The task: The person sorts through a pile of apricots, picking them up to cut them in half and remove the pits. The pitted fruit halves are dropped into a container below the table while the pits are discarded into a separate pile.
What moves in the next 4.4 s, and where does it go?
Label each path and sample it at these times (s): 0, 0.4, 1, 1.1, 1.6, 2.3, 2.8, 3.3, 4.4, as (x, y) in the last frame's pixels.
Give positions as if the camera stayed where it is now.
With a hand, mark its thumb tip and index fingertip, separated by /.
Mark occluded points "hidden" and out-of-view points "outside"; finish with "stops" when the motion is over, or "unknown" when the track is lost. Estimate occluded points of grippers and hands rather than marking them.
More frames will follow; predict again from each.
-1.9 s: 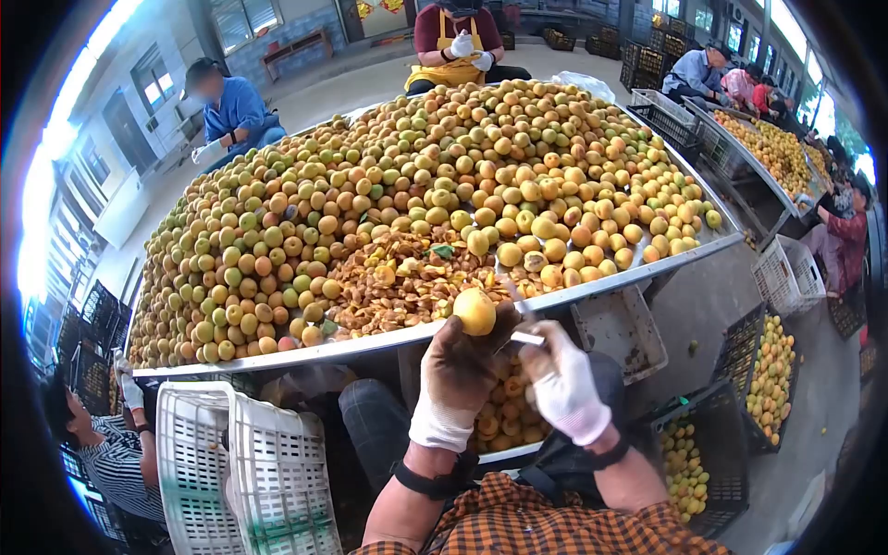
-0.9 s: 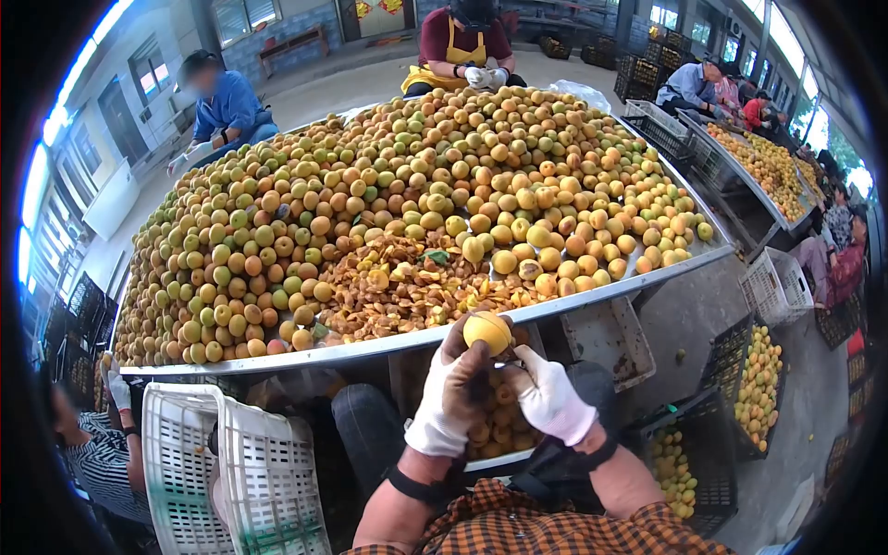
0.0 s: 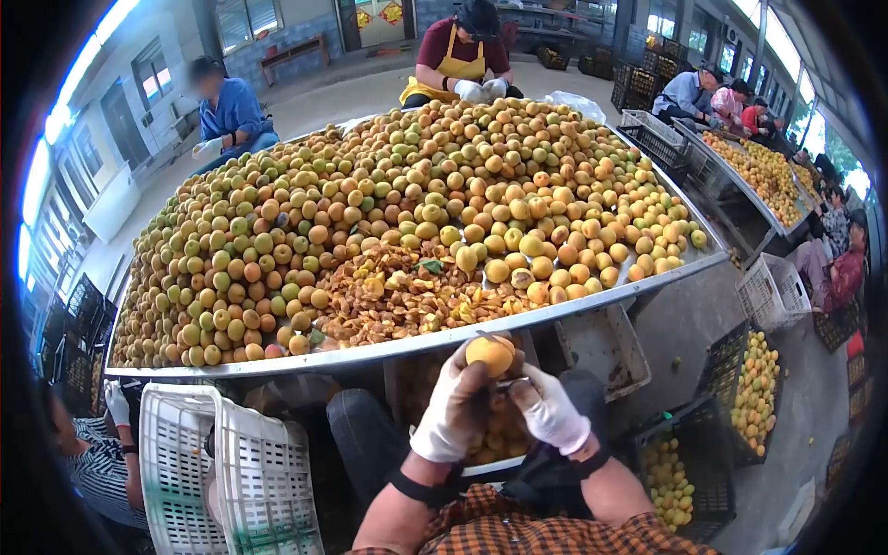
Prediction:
curved knife with red handle: (513, 377) (512, 373) (584, 280) (565, 276) (508, 261) (492, 296) (503, 297) (490, 303) (464, 293)
yellow-orange apricot: (490, 355) (491, 362) (473, 363) (472, 365) (454, 363) (419, 321) (441, 360) (454, 359) (442, 321)
left hand: (481, 366)/(506, 342) (491, 373)/(503, 353) (453, 351)/(484, 345) (450, 349)/(485, 347) (434, 346)/(466, 341) (389, 304)/(429, 313) (439, 348)/(450, 348) (439, 351)/(466, 345) (438, 344)/(436, 312)
right hand: (510, 384)/(500, 371) (511, 391)/(507, 378) (596, 279)/(542, 268) (578, 272)/(523, 260) (525, 254)/(476, 258) (466, 298)/(468, 305) (466, 289)/(464, 299) (448, 296)/(453, 291) (440, 321)/(444, 318)

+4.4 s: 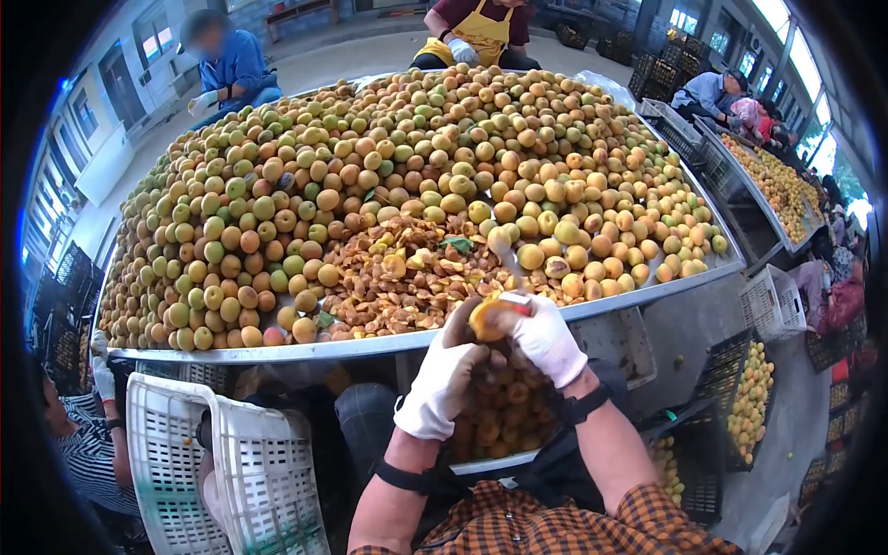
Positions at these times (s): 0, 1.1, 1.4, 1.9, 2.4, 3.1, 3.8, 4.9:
curved knife with red handle: (516, 289) (551, 351) (578, 359) (572, 324) (517, 378) (517, 392) (526, 404) (594, 313)
yellow-orange apricot: (490, 319) (526, 369) hidden hidden hidden hidden hidden hidden
yellow apricot: (499, 239) (499, 239) (509, 237) (519, 333) (481, 354) (495, 374) (514, 380) (491, 393)
left hand: (486, 346)/(481, 307) (458, 263)/(460, 228) (502, 242)/(511, 220) (529, 356)/(516, 313) (449, 365)/(494, 344) (501, 384)/(500, 359) (517, 408)/(523, 359) (466, 380)/(501, 376)
right hand: (490, 320)/(489, 314) (532, 364)/(534, 352) (556, 367)/(556, 355) (545, 342)/(533, 355) (514, 398)/(515, 376) (516, 405)/(512, 393) (531, 411)/(517, 395) (585, 306)/(544, 302)

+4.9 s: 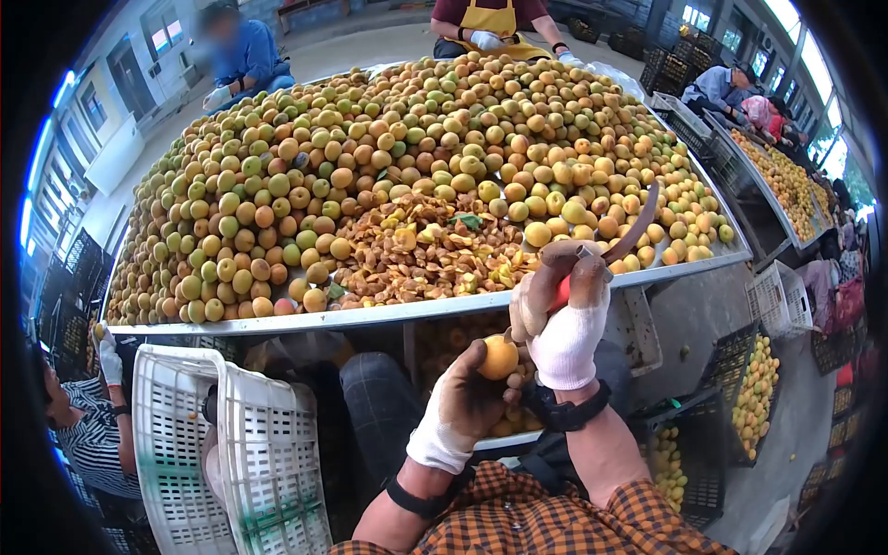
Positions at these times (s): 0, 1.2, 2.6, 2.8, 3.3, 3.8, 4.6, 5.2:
curved knife with red handle: (594, 264) (557, 267) (534, 290) (561, 270) (530, 299) (547, 274) (559, 263) (543, 255)
yellow apricot: (497, 357) (450, 317) (482, 338) (488, 342) (480, 330) (478, 341) (482, 333) (470, 330)
left hand: (472, 340)/(507, 339) (422, 306)/(454, 307) (470, 332)/(492, 326) (464, 332)/(492, 329) (470, 331)/(487, 324) (456, 336)/(478, 329) (454, 320)/(485, 320) (451, 317)/(478, 315)
right hand: (585, 256)/(546, 253) (534, 258)/(520, 267) (489, 281)/(492, 274) (531, 258)/(520, 261) (491, 279)/(495, 274) (502, 267)/(497, 267) (526, 250)/(519, 254) (510, 247)/(504, 251)

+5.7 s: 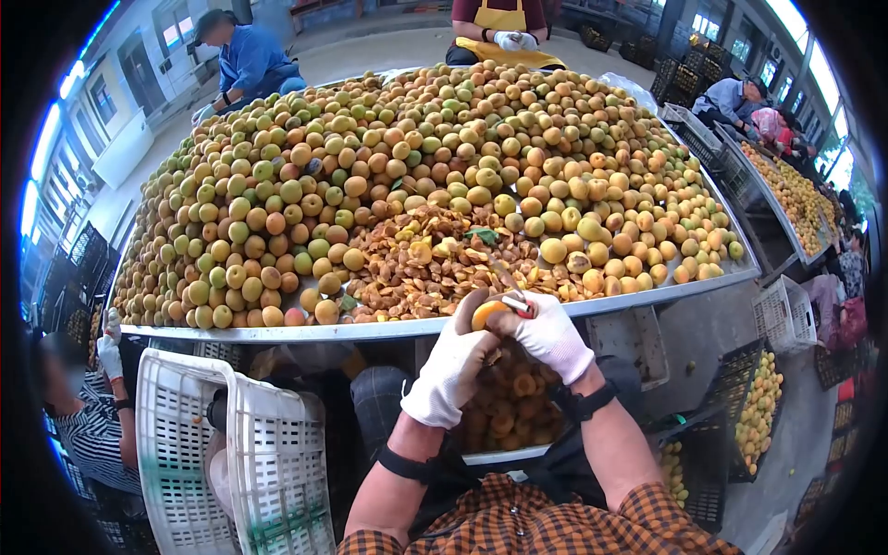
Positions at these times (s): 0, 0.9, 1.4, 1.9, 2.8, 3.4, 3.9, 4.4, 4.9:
curved knife with red handle: (518, 297) (549, 351) (543, 342) (541, 329) (495, 382) (514, 385) (536, 393) (548, 394) (588, 363)
yellow apricot: (491, 316) (524, 371) hidden hidden hidden hidden hidden hidden hidden
yellow-orange apricot: (330, 283) (330, 283) (358, 259) (491, 339) (465, 370) (488, 374) (525, 379) (537, 383) (519, 377)
left hand: (496, 334)/(495, 297) (391, 264)/(383, 242) (362, 277)/(353, 248) (475, 370)/(463, 312) (435, 374)/(474, 352) (473, 382)/(492, 353) (534, 400)/(530, 352) (542, 406)/(541, 359) (520, 392)/(521, 352)
right hand: (497, 310)/(494, 300) (533, 366)/(538, 350) (515, 359)/(514, 346) (500, 355)/(488, 335) (498, 404)/(499, 376) (511, 406)/(509, 384) (537, 402)/(524, 381) (540, 412)/(526, 406) (588, 370)/(559, 376)

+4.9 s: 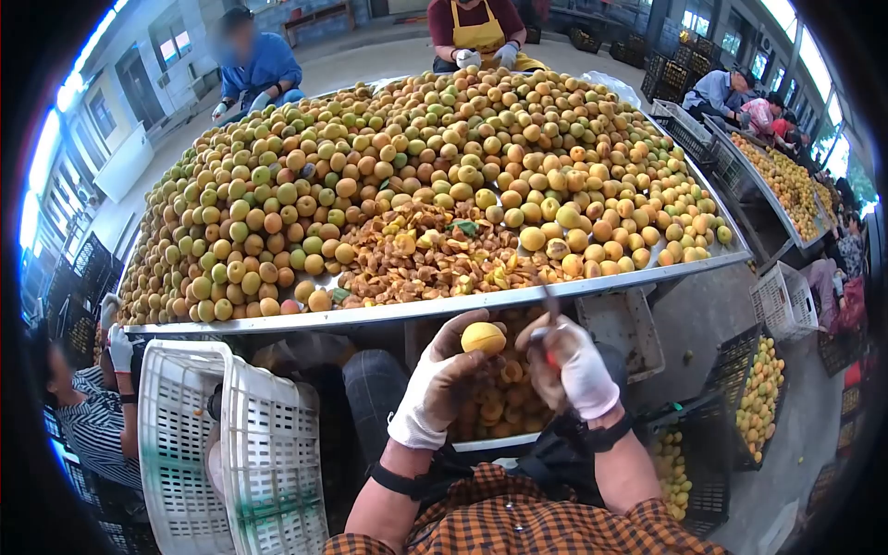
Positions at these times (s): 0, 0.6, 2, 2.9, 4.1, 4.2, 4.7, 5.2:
curved knife with red handle: (551, 326) (549, 271) (575, 265) (499, 305) (518, 312) (518, 303) (533, 304) (503, 335)
yellow-orange apricot: (483, 340) (477, 353) (487, 335) (486, 308) hidden hidden hidden hidden
yellow apricot: (344, 254) (344, 254) (344, 254) (344, 254) (394, 248) (422, 266) (486, 317) (473, 318)
left hand: (483, 352)/(488, 320) (465, 341)/(492, 328) (465, 324)/(492, 330) (487, 315)/(488, 318) (377, 242)/(394, 234) (399, 260)/(421, 247) (477, 338)/(480, 295) (452, 325)/(482, 305)
right hand: (550, 331)/(525, 341) (533, 272)/(497, 263) (546, 249)/(537, 261) (492, 307)/(502, 301) (494, 334)/(496, 316) (487, 329)/(490, 303) (501, 329)/(487, 321) (502, 358)/(505, 331)

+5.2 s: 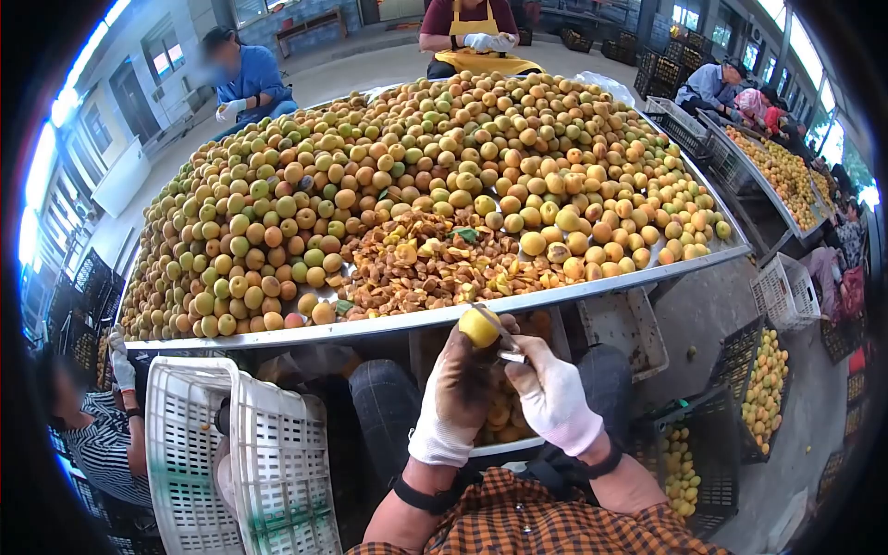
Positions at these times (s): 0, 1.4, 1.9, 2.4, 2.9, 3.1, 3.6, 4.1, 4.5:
curved knife with red handle: (509, 343) (531, 362) (537, 372) (551, 374) (554, 381) (623, 318) (608, 294) (590, 289) (578, 296)
yellow apricot: (479, 327) (506, 346) (506, 357) (534, 358) (524, 368) (522, 357) (517, 365) (509, 347) (488, 332)
left hand: (458, 335)/(487, 314) (497, 351)/(510, 323) (503, 358)/(517, 334) (536, 374)/(537, 337) (525, 377)/(529, 352) (510, 360)/(529, 341) (499, 350)/(530, 347) (497, 336)/(514, 332) (478, 320)/(502, 325)
right hand: (509, 366)/(510, 339) (530, 381)/(526, 362) (536, 391)/(530, 378) (553, 383)/(543, 377) (557, 391)/(547, 386) (607, 327)/(587, 326) (566, 289)/(551, 290) (564, 272)/(542, 288) (543, 289)/(531, 307)

